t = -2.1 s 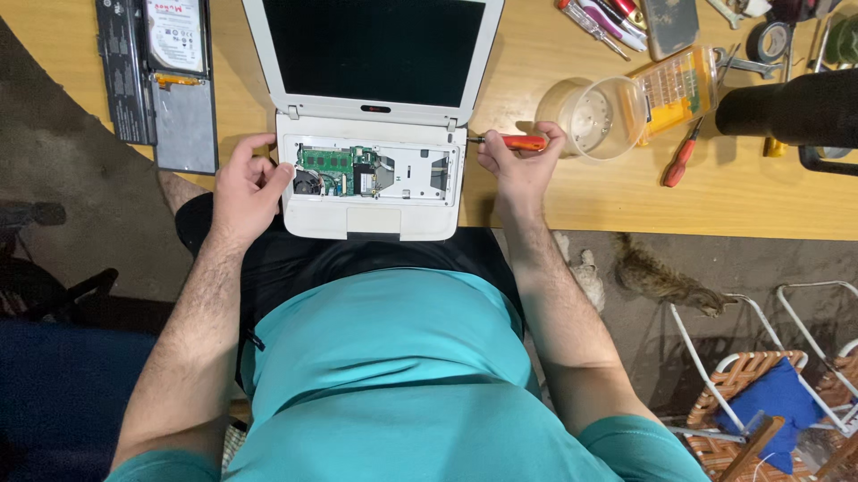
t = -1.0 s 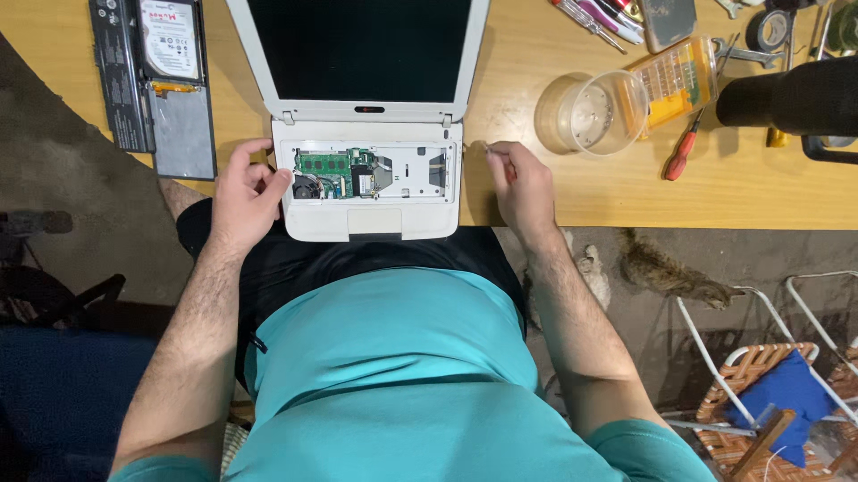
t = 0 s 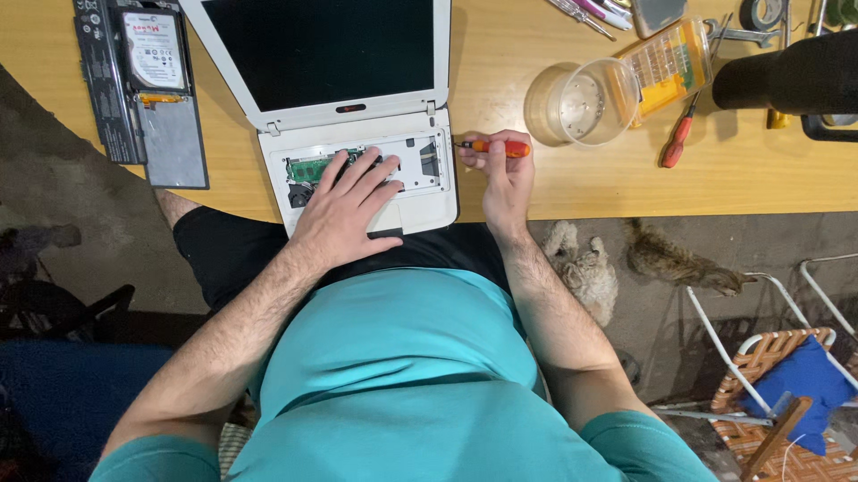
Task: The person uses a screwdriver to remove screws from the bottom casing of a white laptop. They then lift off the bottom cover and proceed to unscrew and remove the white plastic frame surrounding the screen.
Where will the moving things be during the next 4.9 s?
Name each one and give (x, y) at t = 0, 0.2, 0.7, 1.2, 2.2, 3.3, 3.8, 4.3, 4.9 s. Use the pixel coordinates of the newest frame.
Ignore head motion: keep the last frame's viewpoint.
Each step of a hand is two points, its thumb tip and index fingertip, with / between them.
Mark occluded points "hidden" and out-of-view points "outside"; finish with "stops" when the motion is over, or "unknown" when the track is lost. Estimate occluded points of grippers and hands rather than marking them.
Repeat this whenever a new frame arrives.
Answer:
thick orange-red screwdriver: (496, 146) (495, 147) (495, 153) (489, 161) (485, 186) (481, 175) (482, 174) (485, 170) (494, 152)
right hand: (500, 140)/(494, 138) (502, 142)/(496, 139) (479, 147)/(492, 145) (470, 153)/(482, 153) (468, 177)/(480, 177) (465, 164)/(473, 169) (464, 164)/(476, 167) (470, 163)/(479, 164) (488, 147)/(486, 147)

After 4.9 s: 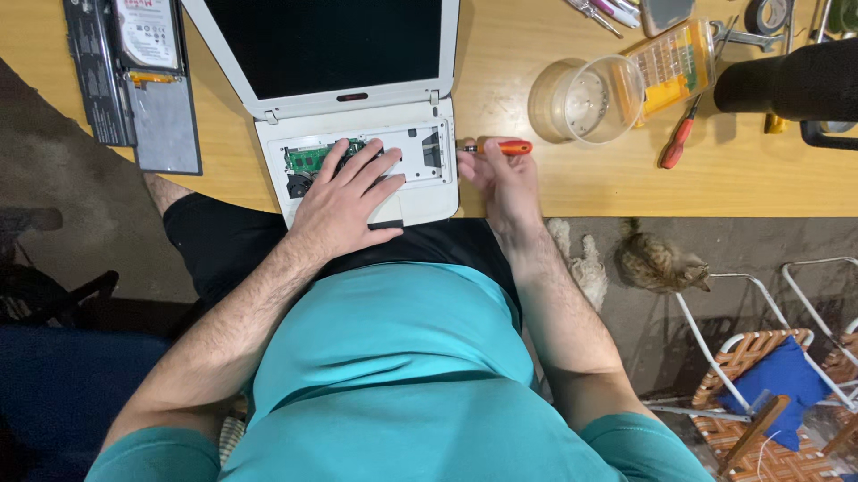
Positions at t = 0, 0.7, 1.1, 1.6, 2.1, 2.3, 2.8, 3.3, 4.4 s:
white laptop: (351, 104) (354, 81) (353, 82) (351, 82) (352, 83) (352, 83) (352, 83) (350, 80) (352, 90)
thick orange-red screwdriver: (496, 147) (477, 157) (467, 165) (467, 172) (465, 185) (464, 190) (462, 201) (469, 204) (489, 193)
left hand: (401, 228)/(403, 179) (386, 214)/(396, 162) (393, 214)/(395, 162) (397, 211)/(395, 160) (396, 212)/(395, 162) (396, 212)/(395, 161) (398, 211)/(395, 160) (406, 206)/(398, 157) (439, 194)/(426, 152)
right hand: (490, 141)/(488, 141) (465, 158)/(461, 148) (452, 157)/(451, 152) (456, 170)/(454, 169) (451, 192)/(455, 197) (457, 192)/(455, 201) (449, 200)/(453, 198) (452, 194)/(451, 190) (481, 189)/(475, 183)

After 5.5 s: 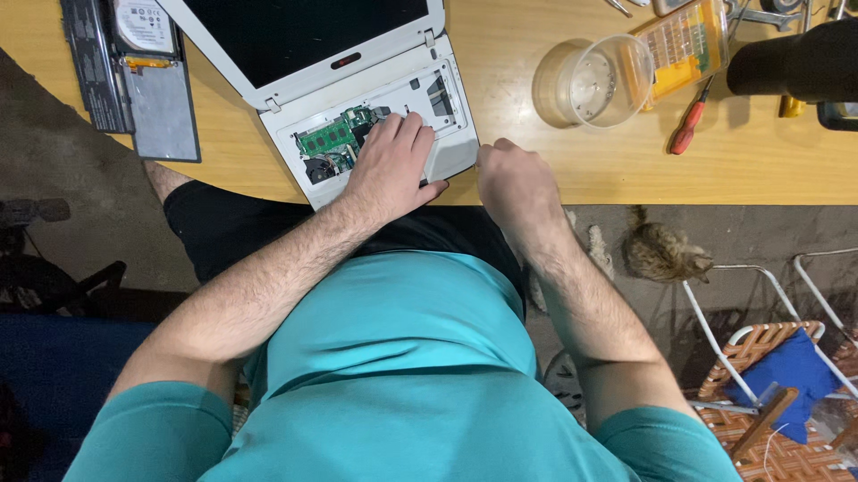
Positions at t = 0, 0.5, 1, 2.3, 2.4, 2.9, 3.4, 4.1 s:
white laptop: (351, 74) (350, 74) (349, 72) (344, 69) (337, 68) (307, 73) (312, 83) (311, 81)
thick orange-red screwdriver: hidden hidden (487, 178) hidden hidden (471, 150) (461, 164) hidden
left hand: (441, 186)/(426, 141) (437, 186)/(426, 140) (442, 180)/(429, 134) (337, 229)/(346, 178) (351, 231)/(358, 175) (394, 210)/(392, 156) (395, 213)/(396, 163) (395, 214)/(395, 165)
right hand: (497, 168)/(489, 172) (489, 161)/(487, 165) (478, 169)/(480, 164) (460, 173)/(464, 174) (465, 154)/(470, 158) (465, 153)/(465, 148) (455, 163)/(451, 162) (458, 166)/(452, 173)

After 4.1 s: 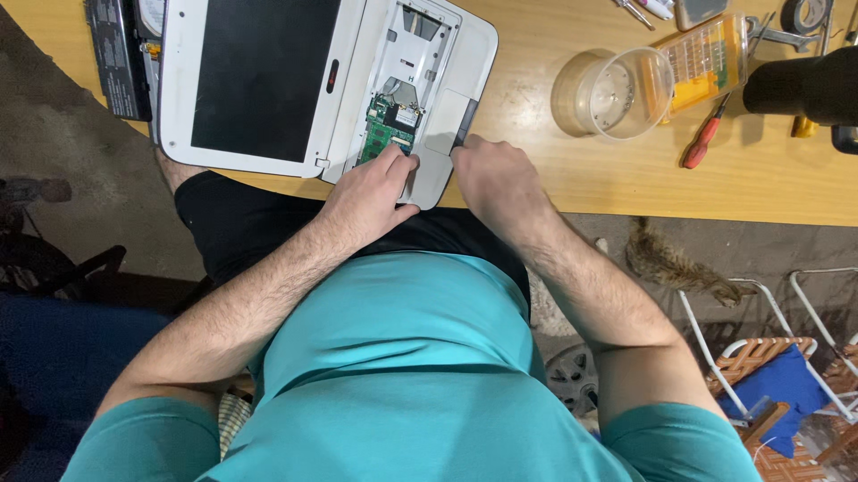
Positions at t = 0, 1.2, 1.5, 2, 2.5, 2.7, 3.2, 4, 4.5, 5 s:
white laptop: (335, 76) (336, 76) (336, 77) (324, 89) (317, 96) stops
thick orange-red screwdriver: hidden (471, 181) (471, 201) (477, 208) (480, 190) (482, 188) (483, 181) (486, 169) (481, 169) (479, 174)
left hand: (410, 214)/(413, 165) (406, 211)/(415, 159) (401, 214)/(413, 169) (433, 188)/(423, 181) (436, 179)/(428, 172) (436, 176)/(430, 170) (433, 171)/(431, 163) (435, 176)/(431, 162) (435, 175)/(433, 159) (429, 166)/(432, 158)
right hand: (476, 169)/(469, 176) (462, 177)/(461, 170) (457, 195)/(457, 193) (465, 203)/(466, 198) (472, 184)/(469, 178) (474, 182)/(470, 176) (477, 168)/(475, 171) (481, 168)/(475, 165) (476, 167)/(475, 165) (473, 153)/(475, 165)

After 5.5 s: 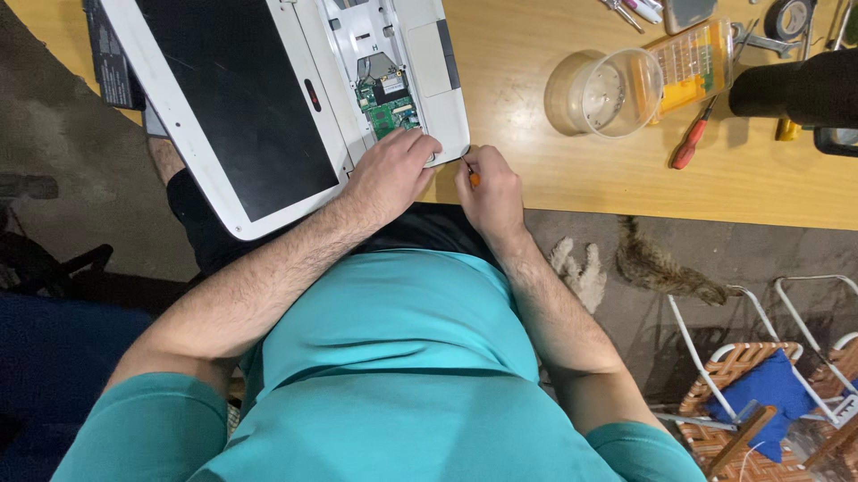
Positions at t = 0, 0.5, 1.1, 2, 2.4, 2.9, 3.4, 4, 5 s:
white laptop: (311, 94) (311, 96) (296, 91) (382, 42) (386, 38) stops
thick orange-red screwdriver: (473, 177) (500, 146) outside (500, 125) (504, 106) (517, 127) stops
left hand: (430, 172)/(433, 154) (418, 186)/(428, 163) (340, 224)/(341, 226) (315, 147)/(282, 92) (391, 199)/(386, 137) (394, 188)/(398, 143) (395, 190)/(399, 144) (380, 178)/(401, 142) (317, 181)/(293, 142)
right hand: (466, 165)/(468, 162) (489, 144)/(484, 140) (428, 11)/outside (501, 138)/(498, 111) (505, 111)/(503, 88) (457, 189)/(454, 137) (448, 188)/(457, 142) (442, 189)/(460, 144) (434, 191)/(456, 145)

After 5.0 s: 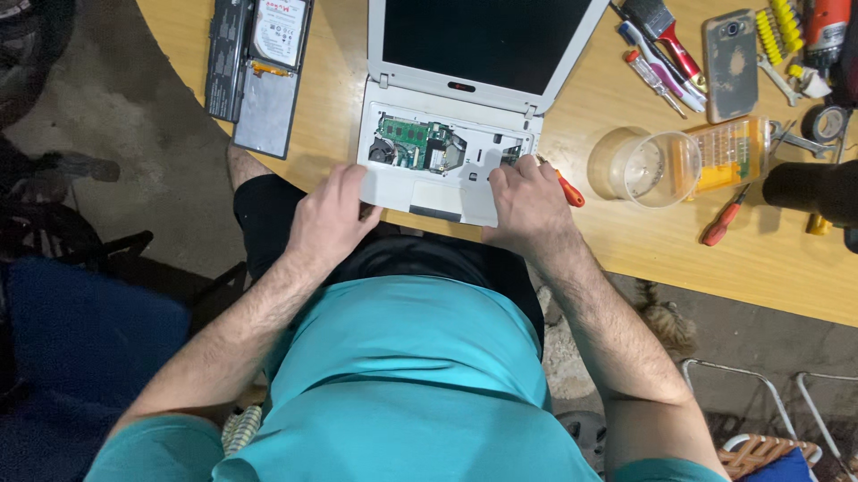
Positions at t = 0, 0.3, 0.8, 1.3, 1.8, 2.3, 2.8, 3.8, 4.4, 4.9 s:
white laptop: (461, 91) (461, 89) (461, 90) (466, 91) (463, 92) (464, 91) (465, 89) (460, 90) (445, 92) (440, 92)
thick orange-red screwdriver: (564, 185) (564, 185) (564, 185) (564, 185) (564, 185) (564, 185) (564, 185) (558, 178) (416, 141) (334, 122)
left hand: (374, 205)/(363, 169) (370, 204)/(351, 181) (366, 195)/(356, 186) (357, 200)/(359, 193) (401, 221)/(394, 174) (406, 206)/(430, 178) (405, 209)/(434, 176) (403, 211)/(429, 180) (409, 200)/(426, 188) (417, 192)/(423, 188)
right hand: (476, 230)/(503, 192) (477, 224)/(502, 189) (477, 227)/(501, 191) (478, 229)/(502, 192) (477, 230)/(502, 192) (477, 232)/(501, 193) (468, 226)/(501, 187) (565, 193)/(568, 175) (413, 145)/(414, 137) (339, 130)/(348, 123)

